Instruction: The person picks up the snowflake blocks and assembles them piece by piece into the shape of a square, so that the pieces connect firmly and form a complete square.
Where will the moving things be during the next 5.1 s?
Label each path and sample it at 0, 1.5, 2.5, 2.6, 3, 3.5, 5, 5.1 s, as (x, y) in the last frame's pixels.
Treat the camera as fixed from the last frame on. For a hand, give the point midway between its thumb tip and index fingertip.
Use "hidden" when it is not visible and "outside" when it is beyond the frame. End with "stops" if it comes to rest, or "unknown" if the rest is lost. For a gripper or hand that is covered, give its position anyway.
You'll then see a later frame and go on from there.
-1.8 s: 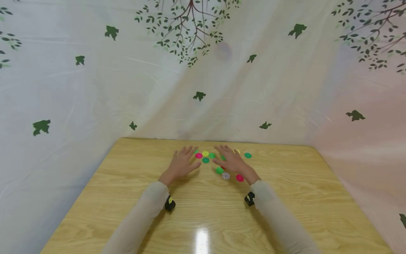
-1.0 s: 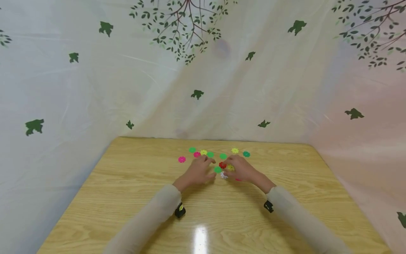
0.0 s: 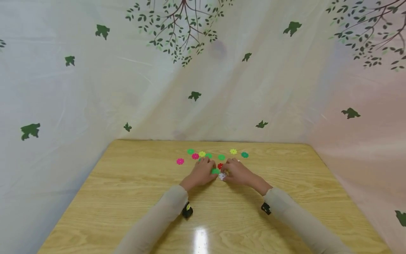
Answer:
green snowflake block: (216, 171) (209, 164) (210, 165) (209, 165) stops
white snowflake block: (222, 176) (215, 162) (215, 164) (214, 164) (212, 165) stops
left hand: (217, 172) (208, 162) (210, 163) (209, 163) (207, 165) stops
right hand: (223, 177) (214, 161) (216, 163) (215, 163) (213, 164) stops

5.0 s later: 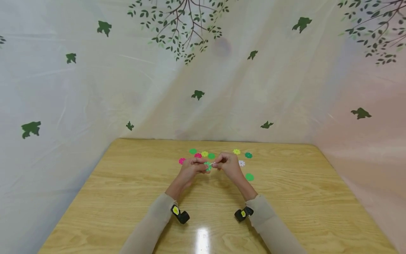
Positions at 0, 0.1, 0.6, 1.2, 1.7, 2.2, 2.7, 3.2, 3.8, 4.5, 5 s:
red snowflake block: (225, 168) (225, 168) (225, 168) (225, 168) (225, 168) (224, 165) (224, 160) (220, 155) (218, 155) (217, 156) (215, 156)
right hand: (214, 163) (214, 163) (215, 162) (221, 157) (225, 163) (224, 168) (223, 162) (220, 154) (218, 154) (216, 154) (214, 153)

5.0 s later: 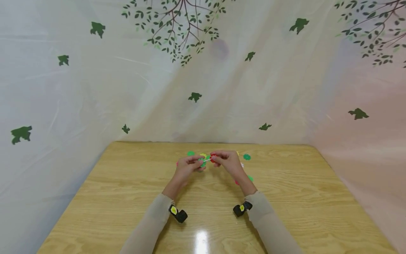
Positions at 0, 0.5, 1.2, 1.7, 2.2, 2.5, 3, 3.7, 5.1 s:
green snowflake block: (203, 164) (203, 163) (197, 159) (196, 159) (197, 159) (197, 158) (194, 161) (193, 163) (191, 162)
red snowflake block: (213, 159) (212, 159) (211, 156) (209, 155) (209, 156) (209, 156) (208, 159) (204, 161) (202, 160)
right hand: (212, 155) (212, 155) (211, 153) (210, 154) (210, 154) (209, 153) (213, 151) (232, 169) (235, 175)

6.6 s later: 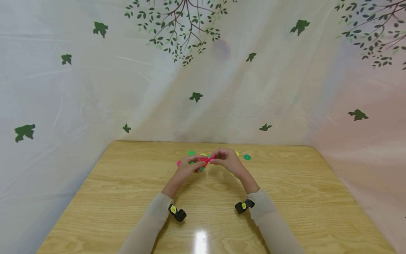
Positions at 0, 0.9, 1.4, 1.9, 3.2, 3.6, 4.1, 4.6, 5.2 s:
green snowflake block: (192, 163) (193, 163) (194, 162) (195, 161) (196, 173) (195, 174) stops
right hand: (211, 159) (212, 159) (212, 159) (213, 158) (211, 157) (223, 158) (235, 169) (233, 172) (233, 173)

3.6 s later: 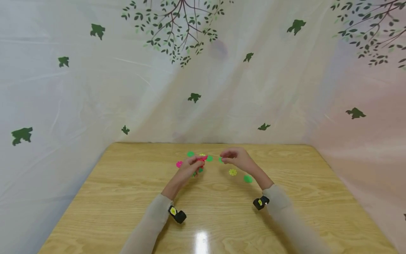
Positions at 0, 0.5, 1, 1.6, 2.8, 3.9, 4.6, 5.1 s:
yellow snowflake block: (233, 172) (233, 172) (232, 172) (233, 173) (212, 155) (211, 158) stops
right hand: (222, 158) (234, 169) (232, 172) (232, 173) (213, 153) (212, 154) stops

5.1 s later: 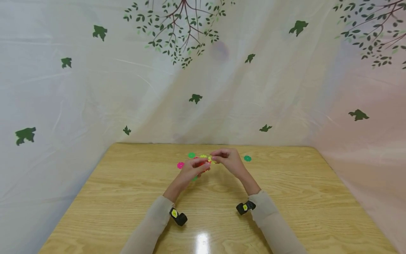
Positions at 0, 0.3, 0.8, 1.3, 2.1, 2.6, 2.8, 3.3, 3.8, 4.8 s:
green snowflake block: (195, 179) (196, 183) (196, 184) stops
pink snowflake block: (207, 164) (204, 162) (199, 160) (199, 160) hidden hidden hidden hidden hidden hidden
yellow snowflake block: (211, 159) (210, 161) (205, 160) (205, 159) (203, 160) (204, 161) (203, 160) stops
green snowflake block: (249, 181) (249, 181) (249, 181) (249, 181) (249, 180) (240, 179) (231, 174) (213, 160) (209, 159) (208, 160)
left hand: (210, 163) (211, 162) (207, 161) (206, 162) (204, 162) (206, 163) (205, 162) (203, 159) stops
right hand: (211, 156) (210, 157) (218, 152) (238, 166) (251, 181) (242, 177) (233, 172) (216, 160) (211, 160) (210, 162)

